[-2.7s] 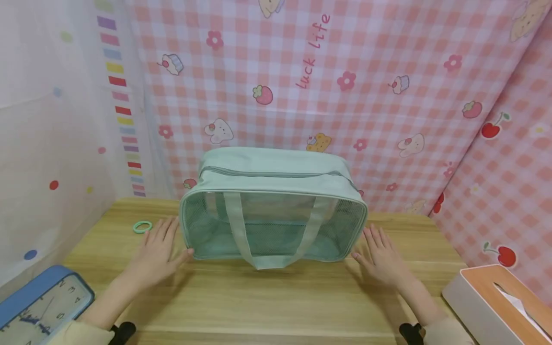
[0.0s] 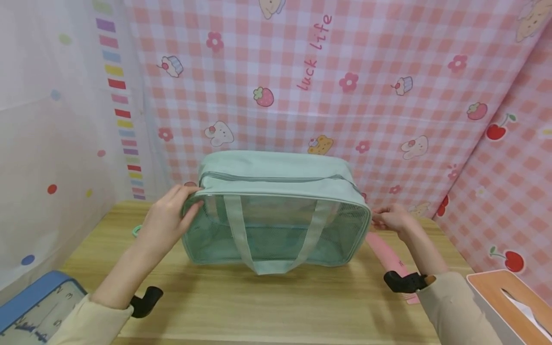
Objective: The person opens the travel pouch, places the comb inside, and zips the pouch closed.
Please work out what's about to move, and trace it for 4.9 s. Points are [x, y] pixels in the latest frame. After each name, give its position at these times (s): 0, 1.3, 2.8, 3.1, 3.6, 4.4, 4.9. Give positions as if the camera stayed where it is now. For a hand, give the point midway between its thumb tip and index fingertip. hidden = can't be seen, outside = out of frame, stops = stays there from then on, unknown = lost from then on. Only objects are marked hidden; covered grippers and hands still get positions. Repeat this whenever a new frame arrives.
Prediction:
right hand: [364, 213] [365, 204] [368, 186] [369, 183] [362, 178] [355, 173] [351, 171]

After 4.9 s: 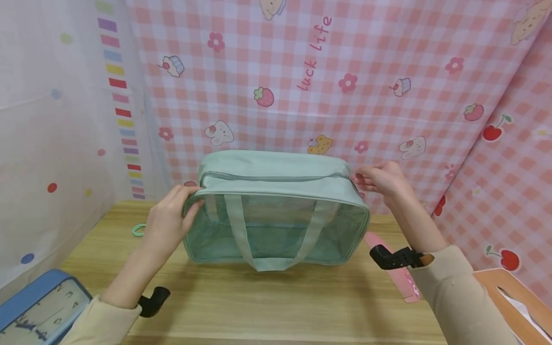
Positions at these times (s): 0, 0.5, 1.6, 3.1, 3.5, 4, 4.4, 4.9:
right hand: [350, 171] [347, 169] [340, 167] [342, 164] [340, 166] [331, 172] [333, 167] [335, 165]

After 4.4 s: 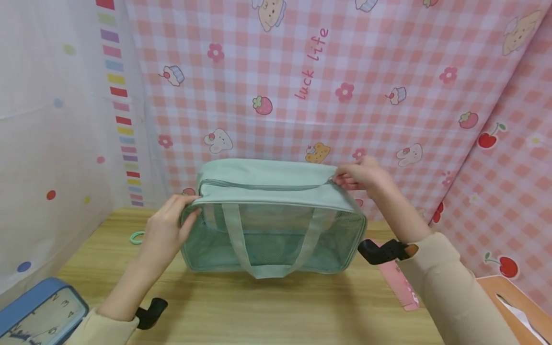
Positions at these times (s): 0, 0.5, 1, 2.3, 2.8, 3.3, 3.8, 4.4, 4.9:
right hand: [330, 173] [333, 171] [320, 173] [300, 177] [290, 179] [280, 180] [249, 186] [238, 183] [232, 178]

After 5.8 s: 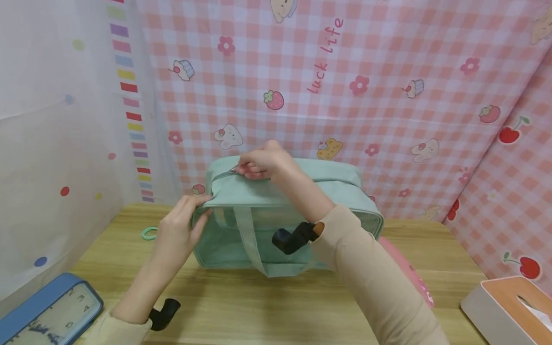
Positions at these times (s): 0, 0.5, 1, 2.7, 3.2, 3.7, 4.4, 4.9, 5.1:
pink comb: [405, 268] [405, 268] [405, 268] hidden [421, 193] [372, 196] [312, 198] [298, 248] [298, 248]
left hand: [213, 205] [213, 205] [215, 203] [278, 181] [278, 181] unknown
right hand: [236, 164] [223, 167] [245, 172] unknown

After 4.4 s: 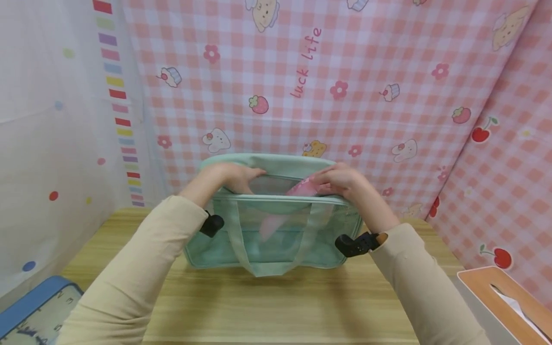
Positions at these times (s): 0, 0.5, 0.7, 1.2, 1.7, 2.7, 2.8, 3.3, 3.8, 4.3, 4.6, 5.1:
pink comb: [295, 196] [250, 247] stops
left hand: [264, 183] [264, 184] [264, 183] [253, 178] [217, 195] [202, 200] stops
right hand: [308, 179] [306, 182] [306, 180] [294, 178] [264, 179] [215, 184] [216, 181] [218, 182] [223, 181] [232, 175] [239, 177] [243, 178]

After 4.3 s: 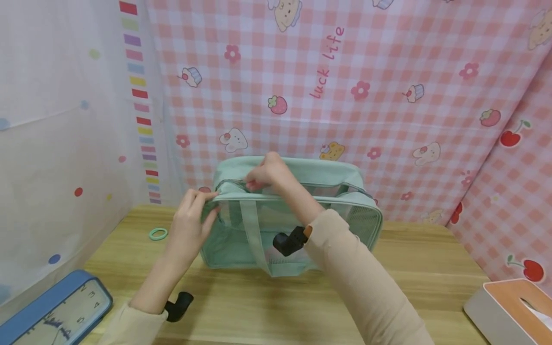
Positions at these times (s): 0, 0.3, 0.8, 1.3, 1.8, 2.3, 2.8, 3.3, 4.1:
right hand: [250, 175] [256, 177] [261, 179] [271, 177] [282, 178] [299, 179] [309, 178] [313, 175] [349, 167]

